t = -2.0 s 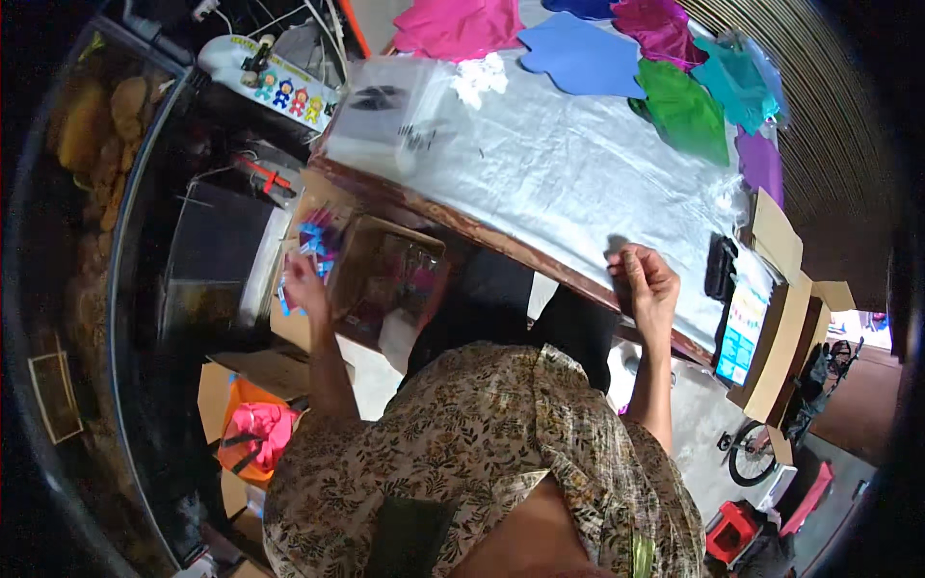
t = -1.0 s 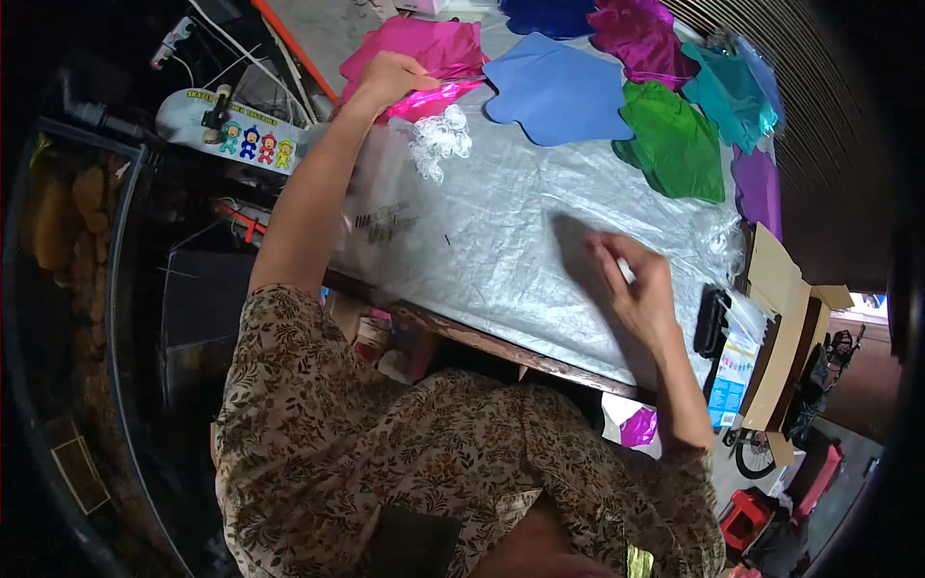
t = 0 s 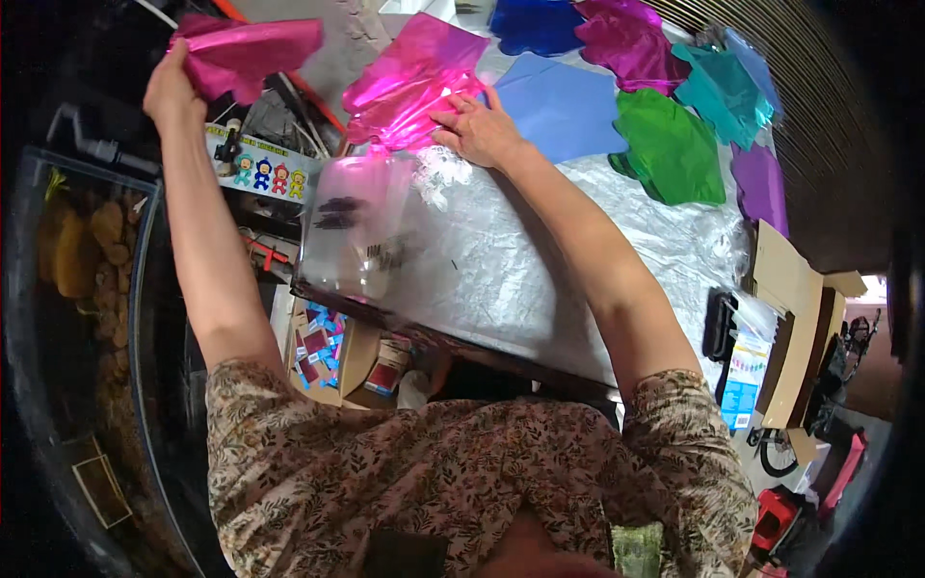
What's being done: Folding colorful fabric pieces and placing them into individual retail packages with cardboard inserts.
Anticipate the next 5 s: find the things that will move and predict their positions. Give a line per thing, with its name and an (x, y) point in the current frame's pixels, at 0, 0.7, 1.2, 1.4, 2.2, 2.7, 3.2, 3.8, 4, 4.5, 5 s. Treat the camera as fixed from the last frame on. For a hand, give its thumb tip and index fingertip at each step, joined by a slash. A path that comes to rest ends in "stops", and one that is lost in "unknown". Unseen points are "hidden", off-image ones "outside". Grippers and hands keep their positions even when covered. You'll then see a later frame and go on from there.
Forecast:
pink foil sheet: (246, 52) (637, 254) (603, 281) (593, 269) (577, 283) stops
light blue foil sheet: (561, 107) (561, 107) (561, 107) (561, 107) (542, 90) (491, 52) (579, 176) (615, 263) (597, 264) (588, 262) (586, 261)
left hand: (188, 36)/(191, 37) (614, 300)/(625, 303) (562, 332)/(581, 329) (558, 233)/(566, 223) (550, 134)/(542, 134) (470, 37)/(455, 26) (586, 258)/(597, 262) (552, 282)/(578, 268) (531, 272)/(558, 243) (605, 181)/(611, 155) (614, 148)/(613, 117)
right hand: (431, 134)/(432, 109) (735, 346)/(733, 328) (610, 318)/(615, 279) (593, 311)/(590, 269) (587, 227)/(588, 185) (545, 163)/(558, 138) (632, 219)/(622, 196) (619, 335)/(629, 304) unknown

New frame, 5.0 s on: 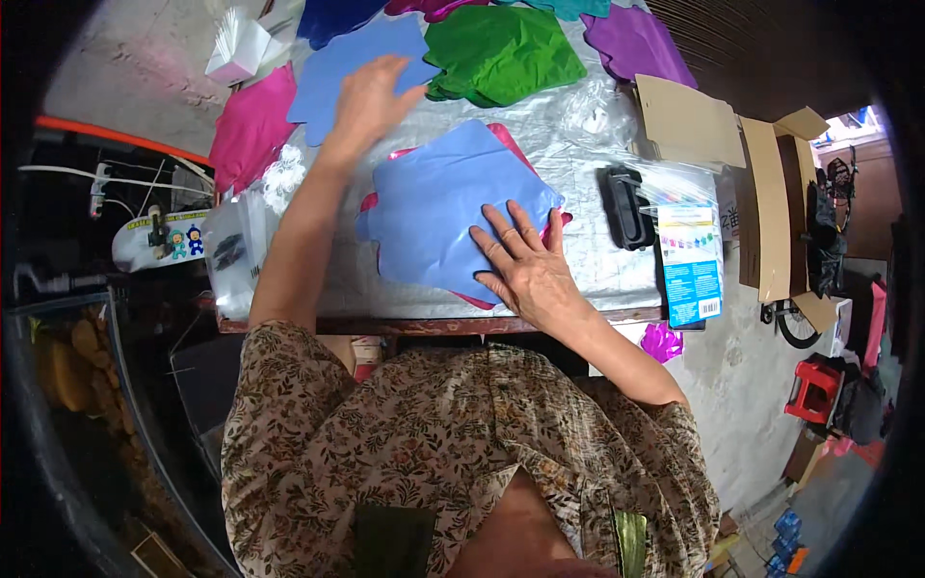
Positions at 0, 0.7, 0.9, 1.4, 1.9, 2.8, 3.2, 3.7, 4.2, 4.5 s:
light blue foil sheet: (455, 210) (460, 218) (460, 218) (460, 218) (460, 218) (408, 243) (390, 222) (382, 227) (378, 241) (433, 283)
green foil sheet: (503, 53) (502, 50) (499, 44) (509, 36) (502, 90) (485, 211) (475, 193) (460, 193) (457, 195) (467, 193)
left hand: (418, 89)/(405, 60) (474, 79)/(457, 75) (477, 76)/(455, 79) (473, 46)/(472, 37) (235, 12)/(236, 2) (360, 243)/(346, 218) (355, 224)/(340, 219) (349, 210)/(344, 203) (345, 210)/(338, 206) (407, 249)/(379, 192)
right hand: (484, 276)/(479, 231) (544, 142)/(523, 104) (532, 93)/(508, 70) (493, 88)/(487, 73) (470, 93)/(486, 67) (533, 277)/(535, 284) (517, 261)/(517, 265) (501, 257)/(506, 263) stops

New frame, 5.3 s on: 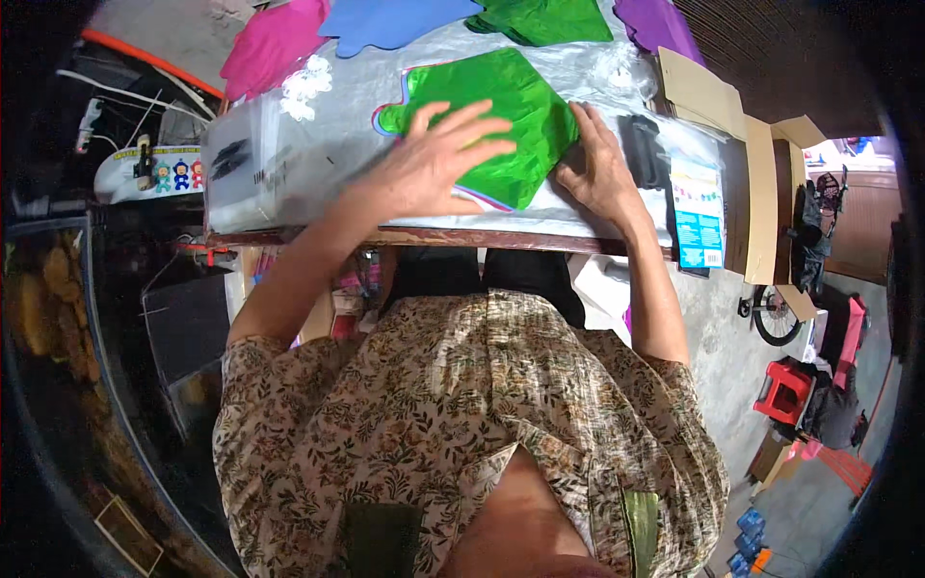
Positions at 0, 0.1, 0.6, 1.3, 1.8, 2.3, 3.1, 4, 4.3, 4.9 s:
green foil sheet: (494, 124) (492, 122) (491, 150) stops
purple foil sheet: (658, 26) (658, 26) (658, 26) (667, 30) (665, 31) (663, 35) outside (513, 78) (502, 100) (479, 122)
left hand: (485, 194)/(505, 135) (481, 208)/(512, 158) (605, 43)/(610, 33) (659, 40)/(666, 41) (655, 47)/(654, 48) (654, 29)/(645, 21) outside (420, 110)/(442, 99) (381, 122)/(395, 96) (388, 87)/(395, 70)
right hand: (564, 168)/(579, 105) (566, 164)/(580, 104) (681, 103)/(683, 67) (696, 65)/(696, 61) (695, 68)/(699, 61) (695, 63)/(695, 56) (645, 35)/(656, 38) (572, 79)/(563, 88) (547, 128)/(547, 135) (489, 113)/(505, 76)

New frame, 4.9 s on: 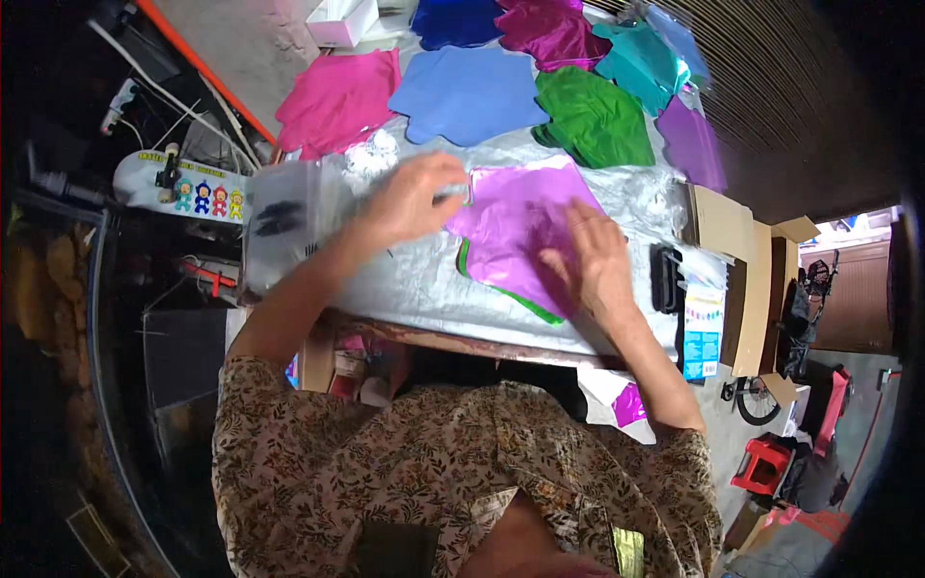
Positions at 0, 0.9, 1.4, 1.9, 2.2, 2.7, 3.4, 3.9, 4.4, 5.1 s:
pink foil sheet: hidden hidden hidden hidden hidden hidden hidden hidden (465, 262) (446, 260)
green foil sheet: (520, 301) (520, 301) (520, 301) (520, 301) (520, 301) (520, 301) (520, 301) (520, 301) (472, 262) (460, 264)
purple foil sheet: (523, 234) (518, 250) (518, 250) (518, 250) (518, 250) (518, 250) (518, 250) (518, 250) (478, 245) (470, 288)
shiny dark blue foil sheet: (457, 20) (455, 14) (453, 6) (487, 48) (518, 92) (588, 221) (537, 256) (532, 246) (542, 245) (539, 249)
left hand: (459, 201)/(466, 183) (471, 28)/(467, 25) (470, 9)/(472, 4) outside outside (511, 272)/(510, 268) (468, 288)/(473, 280) (472, 289)/(472, 278) (463, 229)/(454, 208) (431, 224)/(427, 200)
right hand: (551, 248)/(570, 212) (541, 178)/(532, 128) (460, 39)/(462, 26) (451, 40)/(456, 28) (463, 41)/(468, 37) (702, 177)/(650, 177) (604, 288)/(606, 305) (562, 280)/(568, 243) (562, 291)/(575, 248) (559, 288)/(572, 246)

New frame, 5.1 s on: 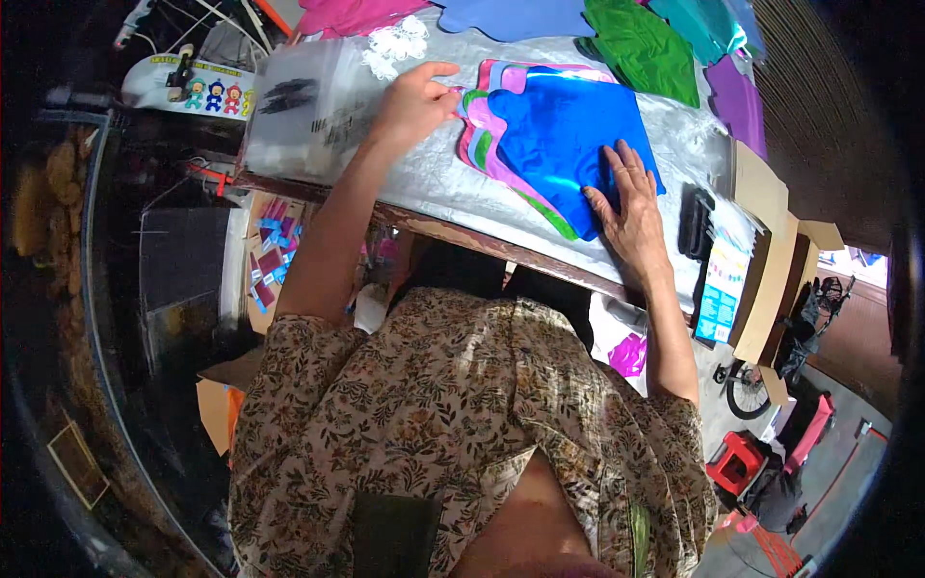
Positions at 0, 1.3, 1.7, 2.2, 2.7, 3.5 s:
pink foil sheet: (468, 142) (483, 70) stops
light blue foil sheet: (478, 137) (496, 77) stops
green foil sheet: (484, 144) (489, 143) (491, 144) (516, 68) stops
shiny dark blue foil sheet: (572, 147) hidden (587, 153) (583, 151) (594, 136) (608, 118)
left hand: (459, 96)/(457, 74) (480, 106)/(468, 99) (477, 110)/(467, 97) (501, 188)/(496, 155) (518, 146)/(530, 113) outside

